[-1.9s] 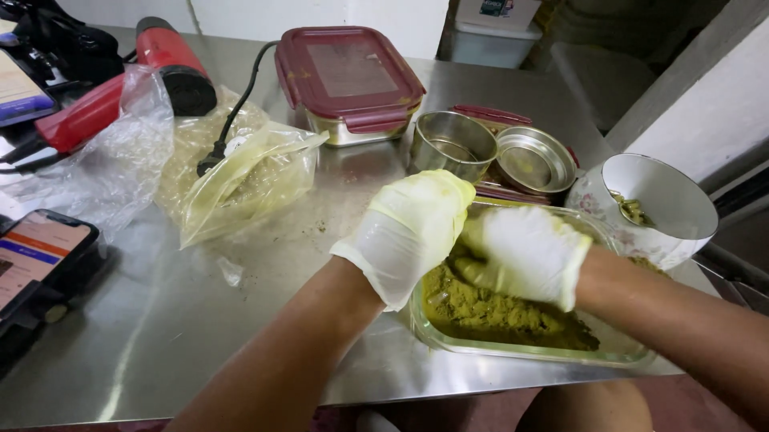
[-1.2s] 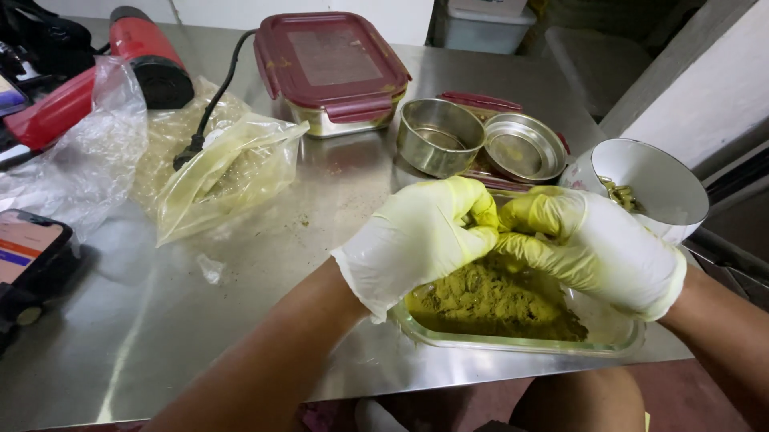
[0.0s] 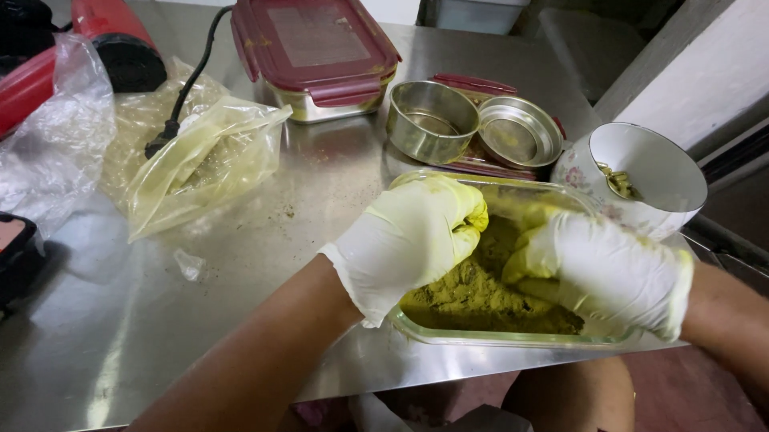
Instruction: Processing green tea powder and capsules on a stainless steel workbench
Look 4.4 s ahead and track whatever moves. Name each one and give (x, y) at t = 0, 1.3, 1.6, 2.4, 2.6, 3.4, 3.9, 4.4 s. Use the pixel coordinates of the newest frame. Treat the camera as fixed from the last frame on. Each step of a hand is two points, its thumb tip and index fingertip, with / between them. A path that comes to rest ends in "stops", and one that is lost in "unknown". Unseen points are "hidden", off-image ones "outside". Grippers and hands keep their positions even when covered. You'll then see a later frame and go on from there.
left hand: (474, 234)/(475, 229) (452, 214)/(455, 215) (445, 209)/(447, 215) (444, 205)/(449, 219) (442, 203)/(447, 216) (445, 204)/(448, 216) (442, 212)/(446, 223) (421, 234)/(428, 229)
right hand: (510, 279)/(505, 279) (419, 269)/(393, 271) (475, 270)/(483, 292) (478, 273)/(445, 248) (500, 252)/(491, 231) (495, 258)/(447, 248) (535, 274)/(505, 266) (530, 293)/(516, 285)

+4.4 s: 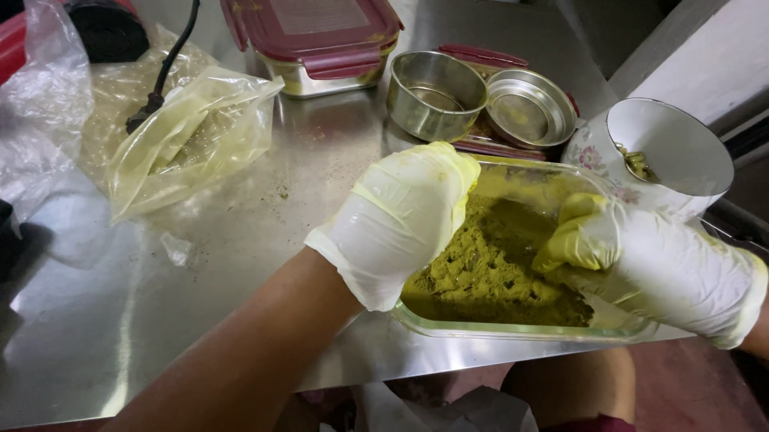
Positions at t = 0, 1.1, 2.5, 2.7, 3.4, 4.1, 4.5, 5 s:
left hand: (426, 211)/(434, 206) (446, 191)/(453, 196) (447, 184)/(454, 194) (445, 190)/(455, 199) (448, 193)/(456, 201) (441, 180)/(446, 190) (445, 183)/(449, 189) (458, 191)/(456, 191)
right hand: (542, 274)/(527, 266) (523, 244)/(422, 182) (466, 232)/(468, 243) (442, 227)/(413, 222) (443, 242)/(431, 245) (480, 256)/(420, 219) (476, 259)/(441, 250) (476, 262)/(454, 248)

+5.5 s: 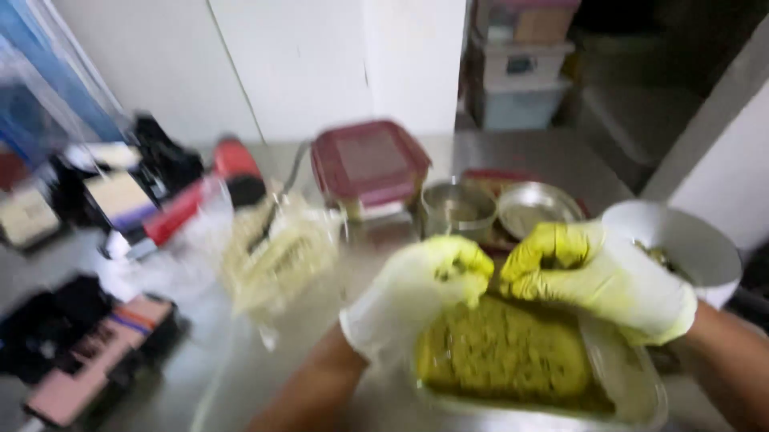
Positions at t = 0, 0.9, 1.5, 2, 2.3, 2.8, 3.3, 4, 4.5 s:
small green powder capsule: (495, 292) (505, 285) (508, 285) (507, 287) (506, 288) (513, 296) (516, 284) (508, 292) hidden
left hand: (479, 284)/(487, 273) (496, 293)/(497, 272) (502, 294)/(500, 275) (497, 298)/(502, 275) (500, 298)/(504, 276) (503, 296)/(507, 288) (498, 298)/(513, 275) (505, 307)/(497, 308) (497, 299)/(491, 286)
right hand: (515, 290)/(507, 279) (529, 291)/(512, 275) (518, 292)/(518, 281) (518, 294)/(520, 282) (519, 296)/(516, 285) (517, 309)/(522, 293) (526, 294)/(527, 284) (519, 293)/(527, 299) (551, 300)/(555, 300)

